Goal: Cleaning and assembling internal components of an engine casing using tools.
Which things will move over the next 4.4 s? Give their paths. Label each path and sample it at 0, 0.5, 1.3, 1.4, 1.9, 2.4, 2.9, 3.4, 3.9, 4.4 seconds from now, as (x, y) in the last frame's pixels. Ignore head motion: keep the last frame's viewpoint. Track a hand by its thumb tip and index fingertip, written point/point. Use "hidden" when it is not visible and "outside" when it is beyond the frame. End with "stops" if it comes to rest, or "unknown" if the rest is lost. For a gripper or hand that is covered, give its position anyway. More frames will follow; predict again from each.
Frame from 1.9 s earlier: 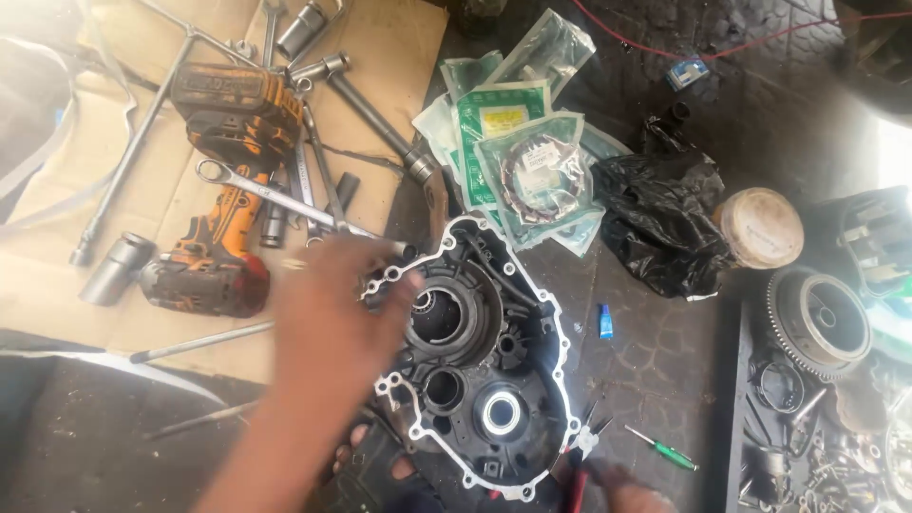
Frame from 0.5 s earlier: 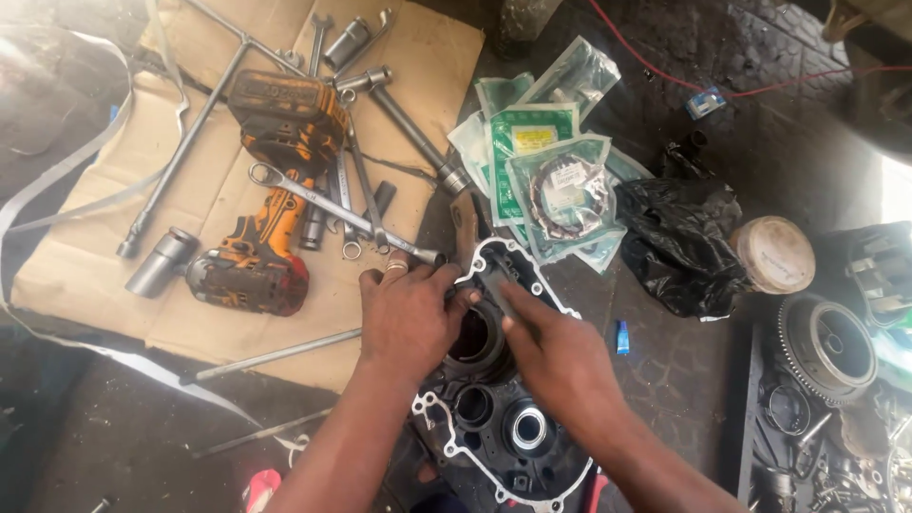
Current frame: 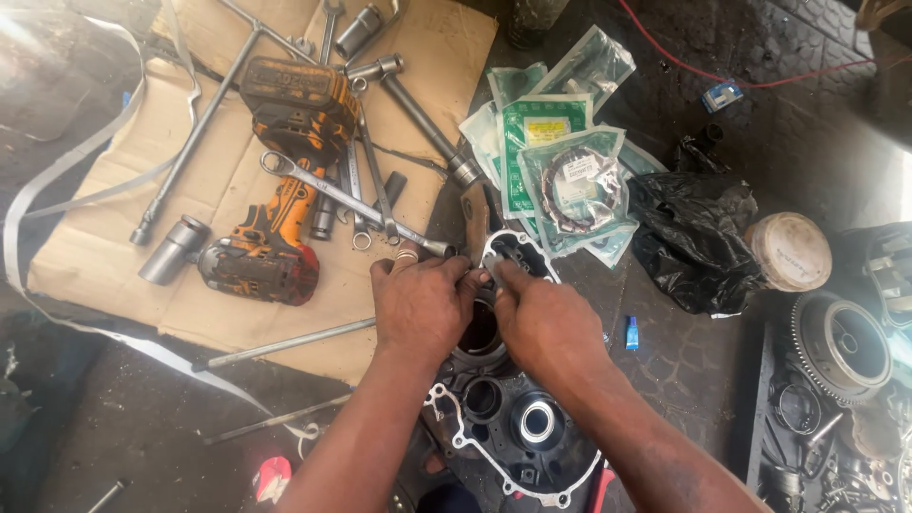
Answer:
engine crankcase half with long studs: (510, 373) (510, 368) (517, 365) (516, 366) (517, 371) (518, 369) (534, 359) stops
flat metal scraper blade: (494, 271) (491, 264) (532, 252) (531, 254) (532, 255) (600, 251) (590, 478) (603, 470) (615, 457) (589, 509)
right hand: (503, 293)/(503, 265) (502, 287)/(497, 267) (542, 270)/(535, 243) (543, 270)/(535, 245) (542, 267)/(533, 245) (596, 272)/(593, 253) outside/(602, 467) (604, 502)/(609, 457) (611, 488)/(616, 461) outside/(590, 490)

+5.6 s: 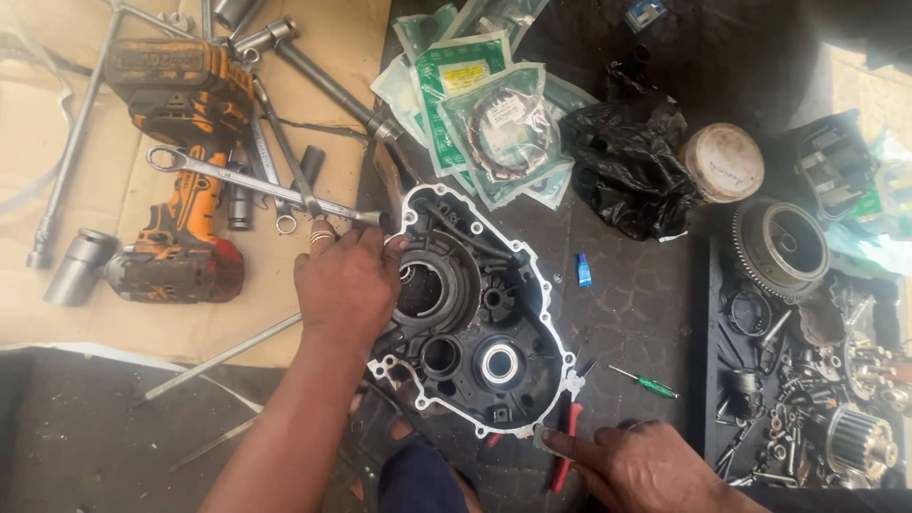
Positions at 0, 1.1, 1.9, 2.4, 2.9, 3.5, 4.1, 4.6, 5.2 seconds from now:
engine crankcase half with long studs: (467, 316) (463, 310) (464, 307) (469, 312) (465, 313) (456, 313) (445, 317) stops
flat metal scraper blade: (549, 442) (563, 430) (498, 446) (492, 446) (492, 443) (499, 440) (433, 418) (411, 400) (408, 393)
left hand: (400, 240)/(377, 249) (399, 242)/(373, 248) (398, 237)/(374, 248) (399, 237)/(375, 243) (396, 237)/(372, 246) (390, 235)/(366, 246) (385, 240)/(364, 251) stops
right hand: (583, 470)/(549, 431) (602, 462)/(562, 429) (526, 489)/(497, 445) (522, 479)/(494, 437) (513, 476)/(491, 432) (521, 477)/(506, 442) (438, 443)/(422, 387) (417, 418)/(402, 366) (414, 402)/(395, 355)

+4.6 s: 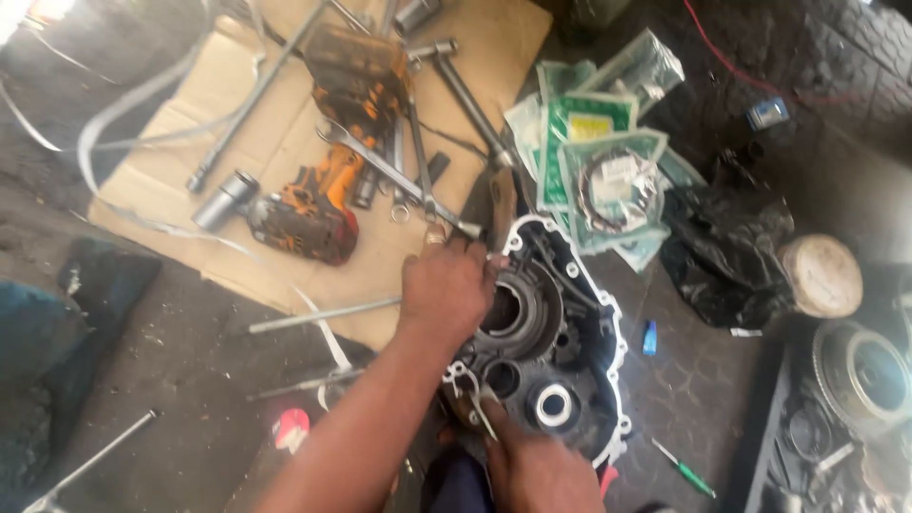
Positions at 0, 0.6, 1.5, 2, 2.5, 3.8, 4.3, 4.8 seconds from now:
flat metal scraper blade: (483, 416) (481, 409) (459, 405) (452, 393) (480, 417) (484, 407) (486, 411) (555, 394)
right hand: (486, 434)/(482, 381) (486, 419)/(476, 370) (467, 433)/(459, 389) (456, 423)/(451, 377) (481, 439)/(471, 386) (488, 433)/(483, 383) (491, 435)/(481, 390) (612, 500)/(612, 454)

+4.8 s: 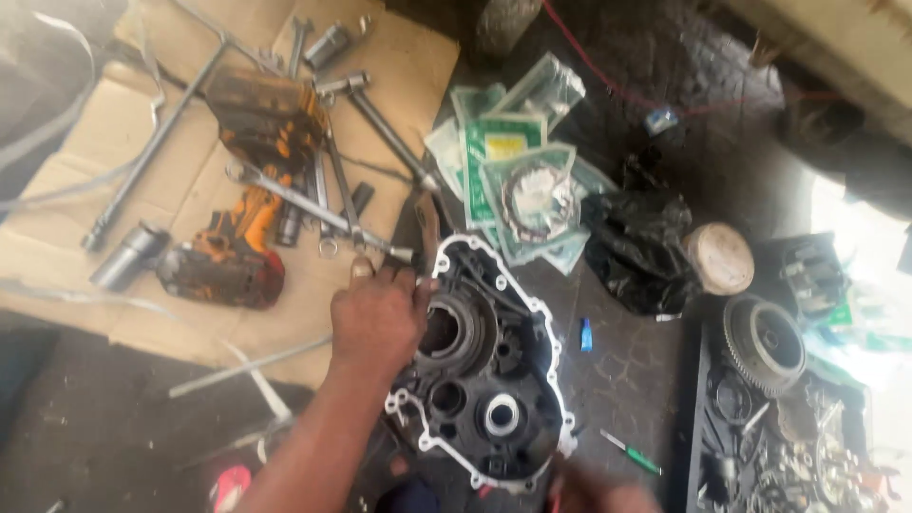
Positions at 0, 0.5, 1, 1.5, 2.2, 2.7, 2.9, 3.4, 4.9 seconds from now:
flat metal scraper blade: (498, 401) (559, 373) (554, 344) (562, 387) (564, 377) (565, 323) (564, 386) (554, 338) (558, 357)
left hand: (432, 279)/(407, 285) (432, 277)/(406, 284) (428, 275)/(406, 286) (428, 284)/(402, 291) (424, 282)/(401, 291) (423, 290)/(399, 299) (424, 286)/(400, 295) (426, 287)/(399, 298) (451, 265)/(408, 292)
right hand: (566, 494)/(562, 448) (566, 393)/(566, 361) (560, 374)/(557, 350) (562, 387)/(558, 363) (563, 378)/(559, 351) (573, 355)/(572, 337) (574, 394)/(570, 368) (565, 369)/(563, 350) (561, 377)/(559, 356)

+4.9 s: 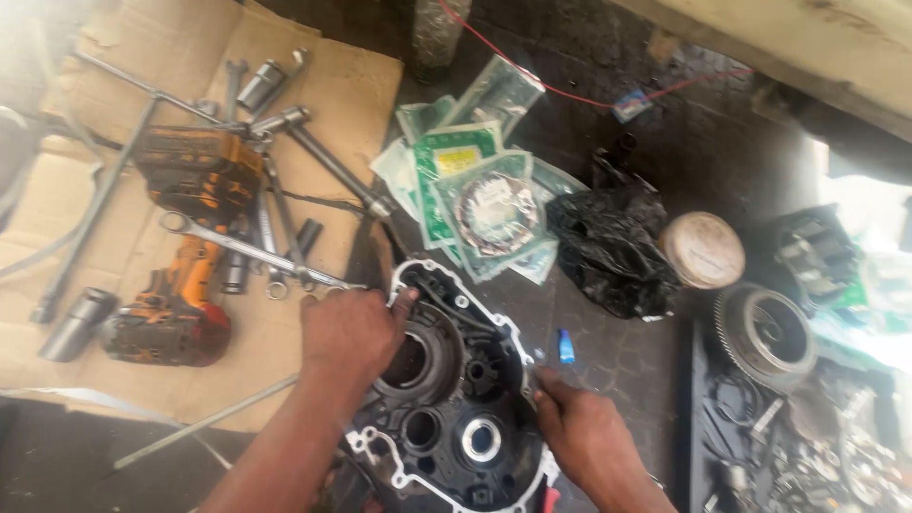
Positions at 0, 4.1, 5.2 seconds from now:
engine crankcase half with long studs: (450, 390) (398, 325) (378, 326)
left hand: (411, 296)/(373, 327) (32, 165)/(82, 163) (149, 289)/(132, 283)

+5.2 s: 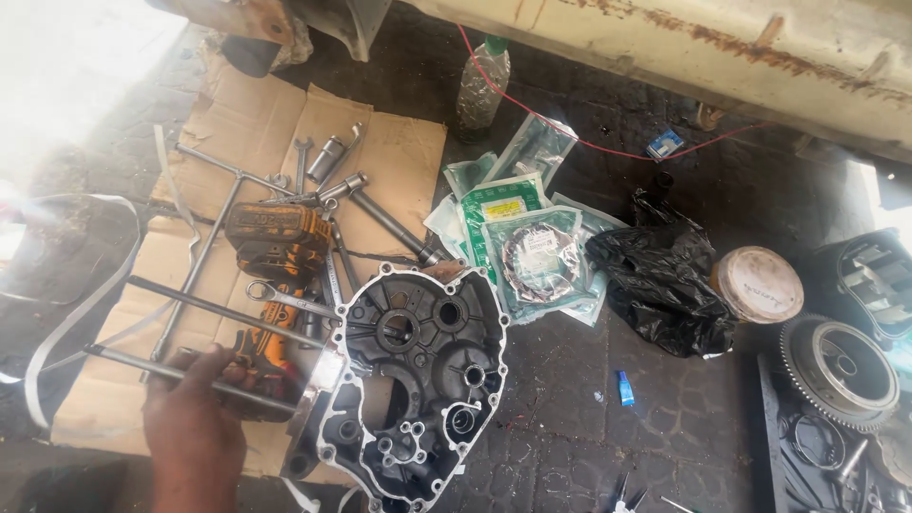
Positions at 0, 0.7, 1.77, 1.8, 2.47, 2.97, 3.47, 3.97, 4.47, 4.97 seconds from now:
engine crankcase half with long studs: (410, 382) (400, 391) (391, 392) (393, 393) (395, 382) (387, 409) (378, 402) stops
flat metal scraper blade: hidden hidden (446, 298) (453, 293) (491, 489) stops
small green screwdriver: (678, 506) hidden hidden hidden hidden (526, 409) (421, 348) (417, 321) (416, 321) (399, 324)
left hand: (214, 355)/(199, 349) (333, 372)/(271, 330) (357, 395)/(301, 328) (357, 396)/(302, 329) (355, 382)/(299, 327) (401, 315)/(385, 262) (407, 312)/(388, 276) (394, 298)/(395, 274) stops

